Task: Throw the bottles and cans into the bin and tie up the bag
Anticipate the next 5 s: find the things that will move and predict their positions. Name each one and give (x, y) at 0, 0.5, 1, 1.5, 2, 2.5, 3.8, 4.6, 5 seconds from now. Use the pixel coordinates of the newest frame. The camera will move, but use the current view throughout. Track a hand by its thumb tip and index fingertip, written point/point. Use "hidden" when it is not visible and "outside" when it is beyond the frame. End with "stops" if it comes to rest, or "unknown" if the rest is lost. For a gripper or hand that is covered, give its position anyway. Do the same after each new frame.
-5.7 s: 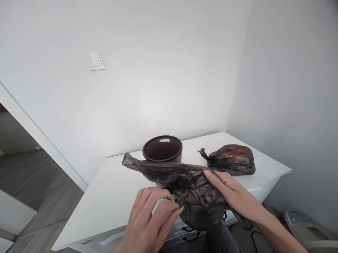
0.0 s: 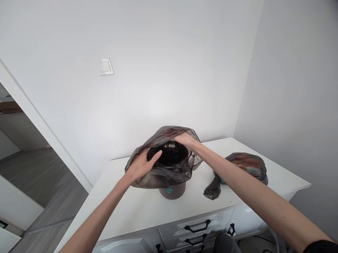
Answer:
empty black bin liner: (164, 158) (167, 166) (168, 169) (167, 171) (167, 171) (166, 170) (172, 162) (209, 145) (212, 145)
small mauve bin: (170, 177) (170, 177) (170, 177) (170, 177) (170, 177) (168, 172) (175, 163) (211, 147) (214, 146)
left hand: (161, 152)/(157, 146) (146, 151)/(158, 158) unknown

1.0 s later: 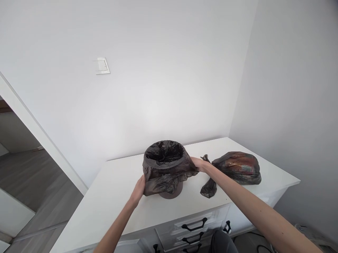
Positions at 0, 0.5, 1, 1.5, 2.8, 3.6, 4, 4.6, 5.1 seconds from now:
empty black bin liner: (166, 169) (165, 171) (165, 171) (163, 170) (170, 162) (205, 145) (209, 144) stops
small mauve bin: (167, 173) (167, 173) (167, 173) (165, 172) (173, 163) (208, 146) (211, 146) stops
right hand: (181, 162)/(182, 165) (193, 150)/(190, 146) (165, 160)/(162, 163) (158, 171)/(162, 172) (171, 163)/(179, 164) (205, 142)/(206, 139) (201, 143)/(198, 135) (190, 190)/(188, 192) (193, 189)/(192, 192)

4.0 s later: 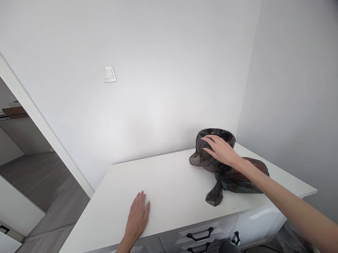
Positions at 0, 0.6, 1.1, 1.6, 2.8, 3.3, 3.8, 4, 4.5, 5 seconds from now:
right hand: (206, 148)/(202, 140) (195, 196)/(192, 198) (198, 195)/(197, 198) (199, 196)/(197, 198) (199, 196)/(197, 198) (199, 196)/(197, 198) (228, 174)/(224, 173) (240, 175)/(237, 172) (238, 178)/(234, 176) (238, 180)/(234, 178)

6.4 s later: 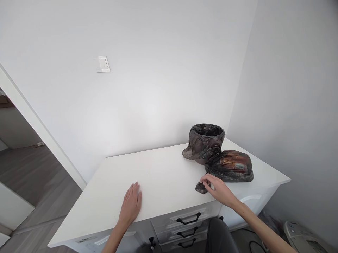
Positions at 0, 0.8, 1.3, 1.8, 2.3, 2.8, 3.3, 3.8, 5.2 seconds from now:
black bag filled with bottles and cans: (230, 166) (230, 166) (230, 166) (230, 166) (230, 166) (231, 164) (227, 168) (213, 175) (197, 186)
left hand: (140, 194)/(140, 186) (140, 194)/(141, 186) (140, 194)/(140, 186) (140, 194)/(141, 186) (140, 194)/(140, 186) (141, 194)/(141, 186) (141, 193)/(141, 186) (148, 196)/(149, 188) (175, 201)/(183, 191)
right hand: (204, 183)/(201, 184) (199, 186)/(197, 189) (198, 185)/(198, 189) (207, 179)/(205, 183) (208, 180)/(206, 182) (218, 168)/(215, 161) (210, 173)/(209, 176) (196, 183)/(197, 186) (185, 207)/(186, 208)

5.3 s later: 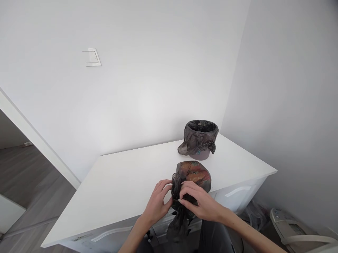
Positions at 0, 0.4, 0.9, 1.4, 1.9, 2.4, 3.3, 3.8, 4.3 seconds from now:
black bag filled with bottles and cans: (192, 181) (191, 182) (190, 183) (190, 182) (189, 183) (189, 184) (182, 183) (180, 186) (180, 186)
left hand: (170, 197)/(177, 189) (170, 200)/(178, 194) (172, 196)/(176, 199) (168, 207)/(175, 199) (167, 209)/(172, 198) (173, 205)/(173, 203) (165, 190)/(165, 189) (143, 188)/(137, 184) (153, 197)/(156, 188)
right hand: (181, 202)/(181, 202) (184, 199)/(183, 200) (189, 212)/(183, 205) (182, 213)/(180, 207) (183, 206)/(183, 205) (184, 202)/(184, 204) (183, 197)/(180, 188) (198, 203)/(196, 205) (202, 203)/(200, 201)

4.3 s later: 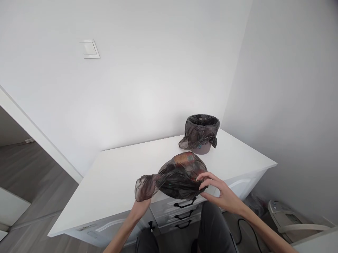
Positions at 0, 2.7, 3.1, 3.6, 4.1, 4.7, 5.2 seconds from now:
right hand: (203, 191)/(201, 190) (201, 162)/(202, 167) stops

